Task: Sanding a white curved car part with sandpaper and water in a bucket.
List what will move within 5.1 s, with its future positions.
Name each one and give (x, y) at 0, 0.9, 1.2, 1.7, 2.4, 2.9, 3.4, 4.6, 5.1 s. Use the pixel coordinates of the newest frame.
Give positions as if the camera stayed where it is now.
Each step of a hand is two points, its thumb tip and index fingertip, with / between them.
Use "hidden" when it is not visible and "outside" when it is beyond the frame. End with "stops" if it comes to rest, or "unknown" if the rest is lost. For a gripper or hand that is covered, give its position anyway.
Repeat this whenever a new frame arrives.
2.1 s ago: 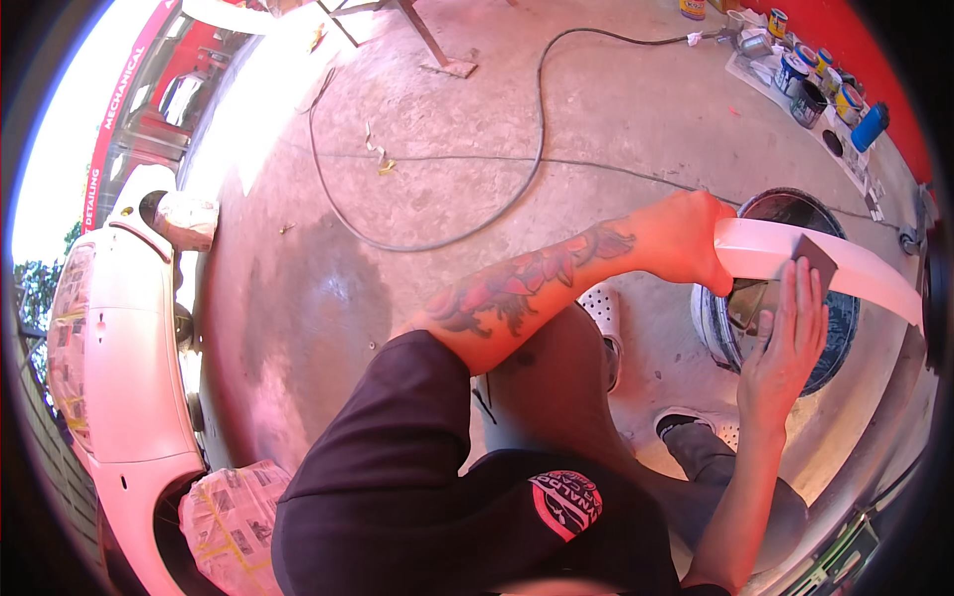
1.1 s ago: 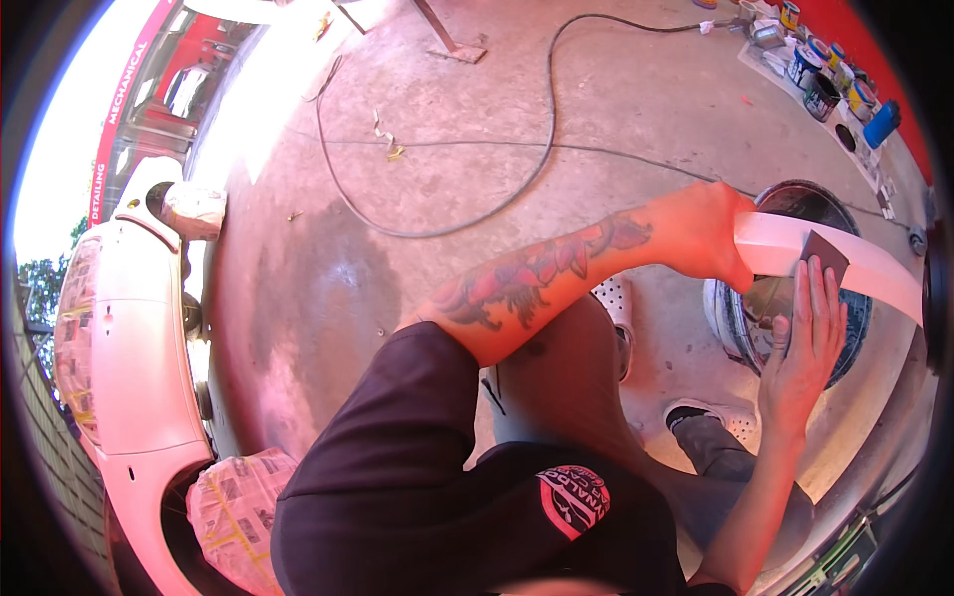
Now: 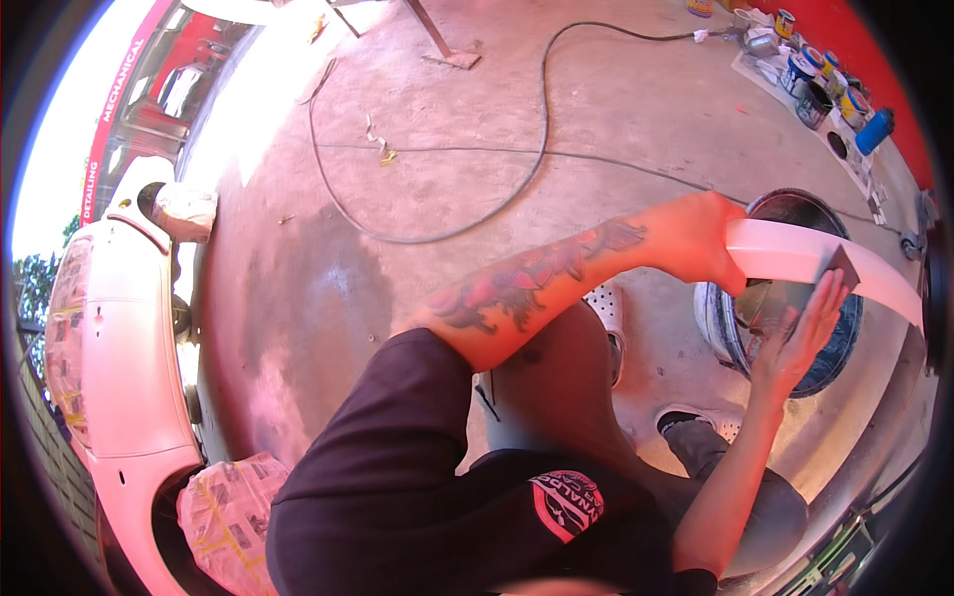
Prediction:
white curved car trim: (838, 259) (844, 256) (844, 254) (843, 258) (837, 263) (834, 267) (842, 271) (861, 293) (855, 293)
dark sandpaper pad: (836, 273) (809, 258) (861, 285) (800, 254) (859, 273) (855, 268) (875, 288) (806, 251) (793, 246)
left hand: (734, 289)/(733, 256) (702, 266)/(706, 236) (713, 264)/(716, 234) (710, 268)/(710, 236) (709, 268)/(718, 232) (709, 266)/(720, 227) (702, 262)/(717, 220) (722, 278)/(740, 247) (723, 295)/(735, 254)
right hand: (796, 300)/(827, 268) (770, 297)/(801, 257) (825, 299)/(852, 270) (757, 308)/(777, 256) (819, 306)/(842, 263) (815, 307)/(836, 260) (836, 316)/(864, 271) (788, 307)/(787, 252) (783, 305)/(786, 252)

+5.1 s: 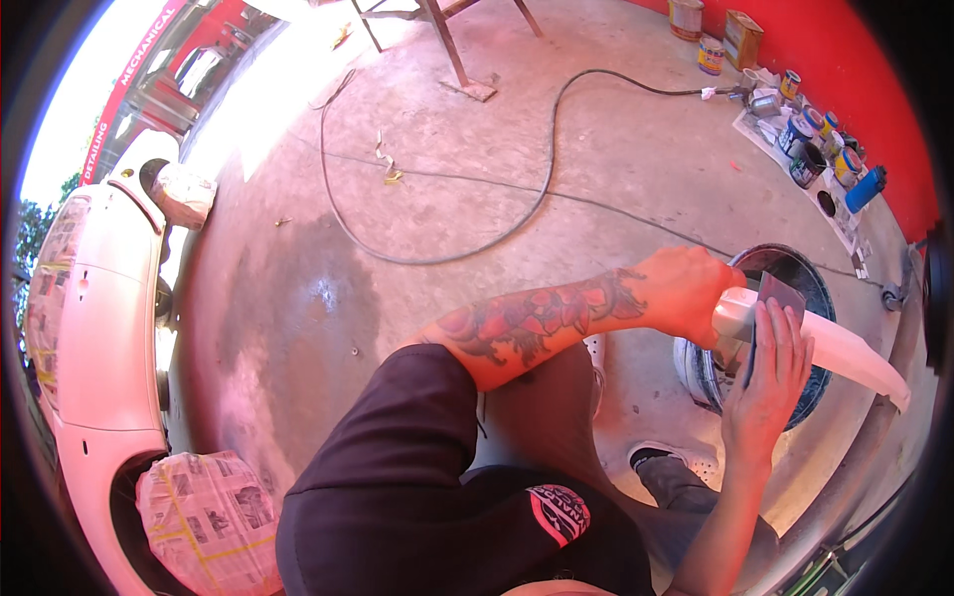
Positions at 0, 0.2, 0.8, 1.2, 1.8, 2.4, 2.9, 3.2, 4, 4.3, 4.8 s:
dark sandpaper pad: (778, 301) (853, 347) (856, 343) (850, 339) (857, 343) (840, 333) (821, 324) (863, 354) (782, 322) (802, 330) (818, 338)
right hand: (764, 353)/(770, 305) (829, 376)/(845, 335) (834, 368)/(851, 329) (827, 366)/(839, 325) (838, 380)/(853, 333) (832, 375)/(843, 330) (813, 375)/(824, 323) (849, 383)/(867, 341) (750, 365)/(768, 323) (775, 369)/(799, 328) (800, 370)/(825, 335)

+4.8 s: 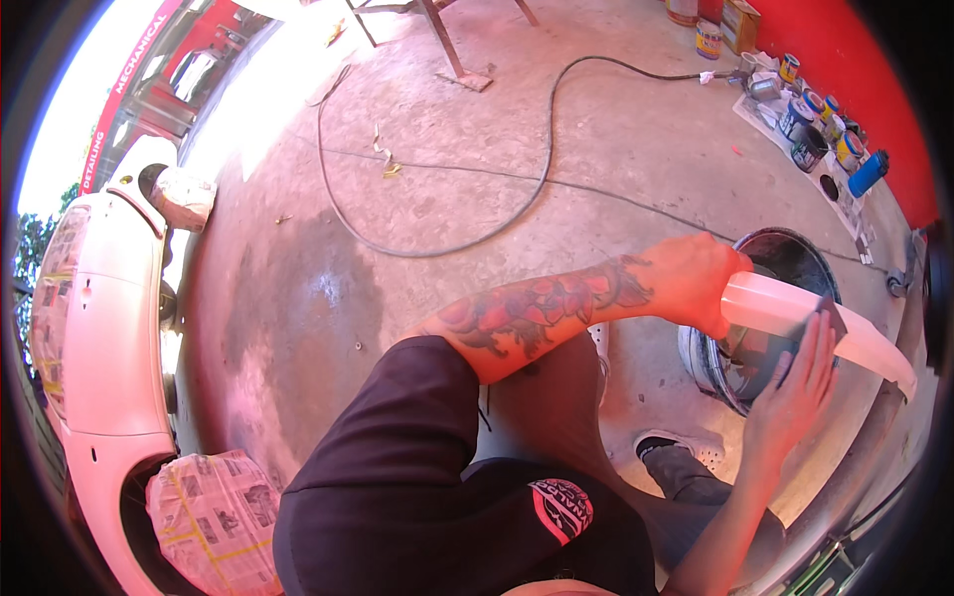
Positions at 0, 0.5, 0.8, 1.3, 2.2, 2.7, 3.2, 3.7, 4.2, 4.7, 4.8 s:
white curved car trim: (832, 325) (834, 326) (838, 329) (839, 331) (819, 303) (827, 298) stops
dark sandpaper pad: (824, 323) (821, 319) (873, 356) (873, 353) (788, 314) (764, 313) (754, 305) (824, 319) (870, 341) (784, 308) (819, 319)
left hand: (717, 320)/(733, 293) (718, 321)/(731, 293) (721, 322)/(734, 295) (719, 321)/(734, 295) (701, 307)/(713, 274) stops
right hand: (807, 357)/(831, 321) (800, 353)/(820, 312) (855, 369)/(877, 341) (850, 366)/(873, 337) (755, 365)/(779, 316) (728, 362)/(751, 313) (694, 328)/(745, 299) (769, 323)/(820, 312) (836, 339)/(868, 328) (758, 359)/(778, 309) (783, 365)/(806, 319)

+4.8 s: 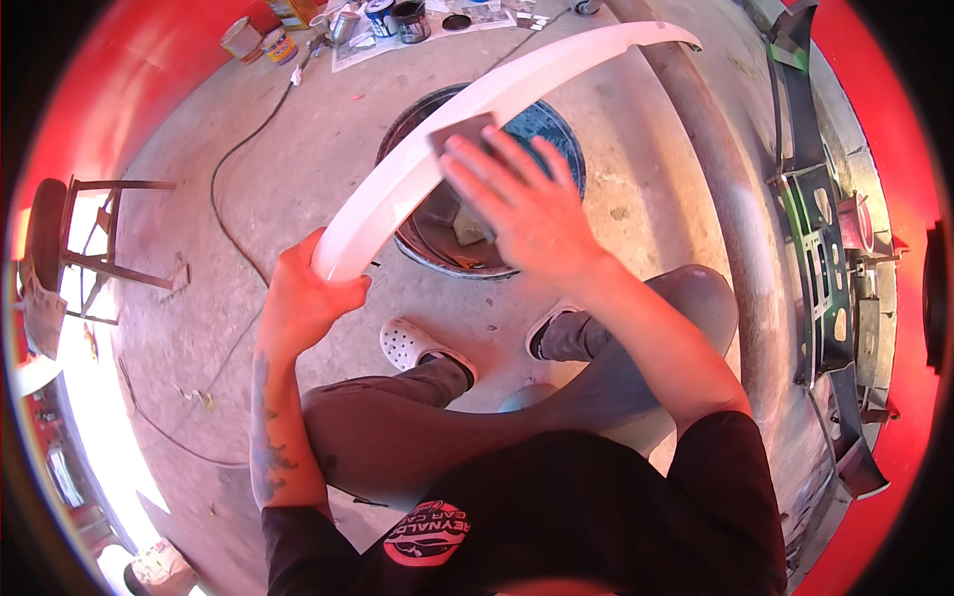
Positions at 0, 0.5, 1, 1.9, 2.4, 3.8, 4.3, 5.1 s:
white curved car trim: (470, 112) (465, 114) (471, 112) (466, 111) (466, 113) (469, 123) (470, 121) (465, 137)
dark sandpaper pad: (467, 143) (445, 157) (517, 97) (475, 144) (483, 125) (418, 172) (454, 135) (462, 130)
right hand: (493, 208)/(451, 162) (474, 227)/(427, 190) (520, 158)/(494, 112) (463, 212)/(452, 158) (496, 199)/(454, 149) (448, 228)/(410, 193) (471, 190)/(447, 147) (460, 198)/(436, 153)

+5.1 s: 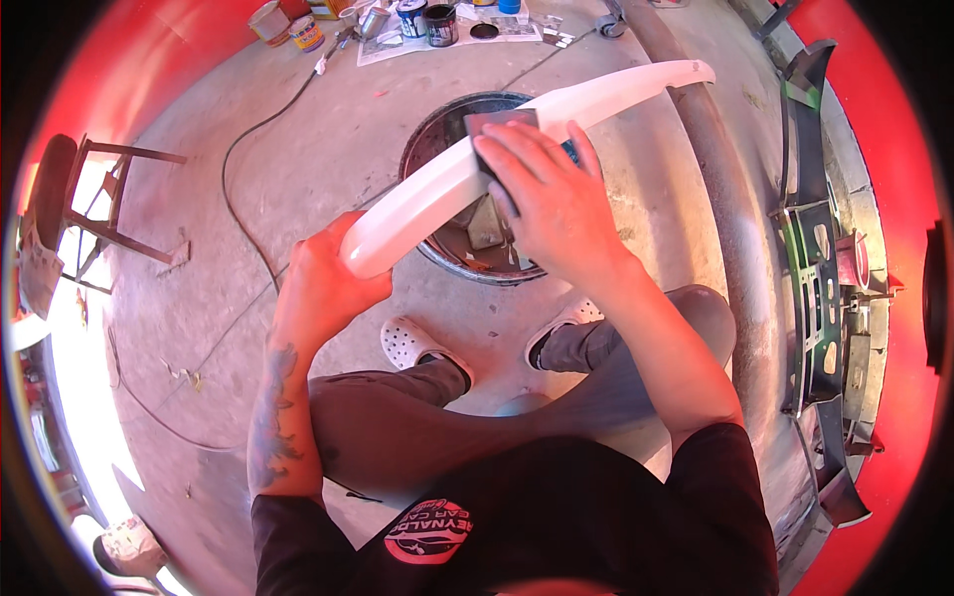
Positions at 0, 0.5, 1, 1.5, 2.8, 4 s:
white curved car trim: (499, 142) (510, 139) (517, 138) (519, 134) (500, 121) (490, 127)
dark sandpaper pad: (501, 134) (545, 110) (599, 89) (635, 77) (579, 102) (418, 199)
left hand: (382, 267)/(370, 224) (380, 268)/(371, 225) (383, 267)/(376, 221) (381, 269)/(374, 223) (375, 270)/(371, 237) (382, 270)/(379, 242)
right hand: (491, 199)/(473, 153) (535, 164)/(520, 120) (582, 126)/(576, 87) (621, 88)/(624, 63) (544, 133)/(564, 98) (441, 249)/(425, 196)

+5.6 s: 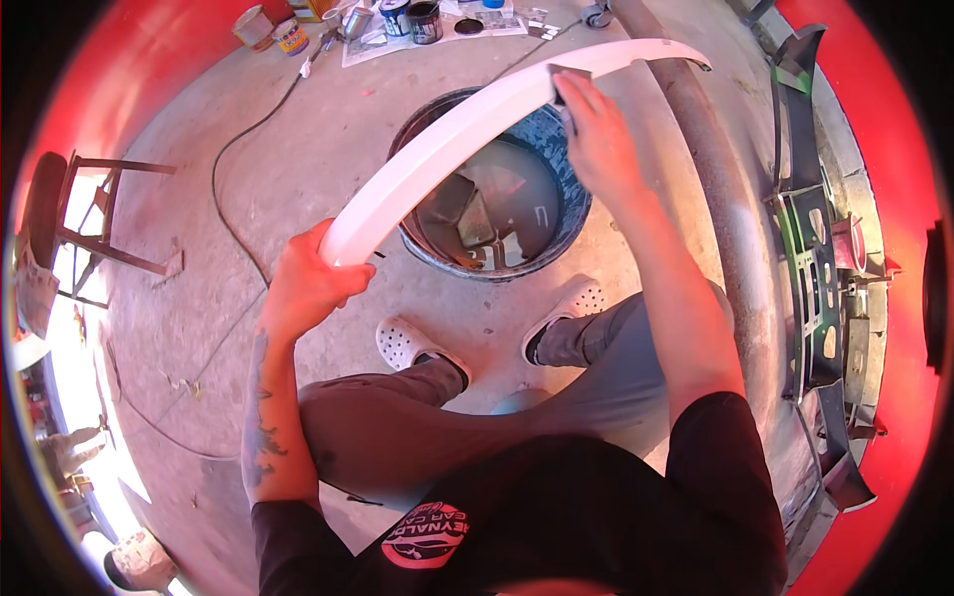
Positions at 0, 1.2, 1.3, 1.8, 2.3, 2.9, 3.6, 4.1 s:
white curved car trim: (477, 116) (478, 129) (472, 133) (481, 129) (508, 119) (483, 124) (508, 162) (527, 157)
dark sandpaper pad: (566, 82) (454, 146) (516, 107) (484, 118) (588, 77) (455, 147) (561, 161) (551, 166)
right hand: (560, 125)/(547, 84) (462, 206)/(435, 161) (502, 154)/(490, 109) (486, 174)/(469, 132) (583, 96)/(581, 67) (478, 207)/(448, 155) (588, 130)/(549, 126) (563, 120)/(544, 122)

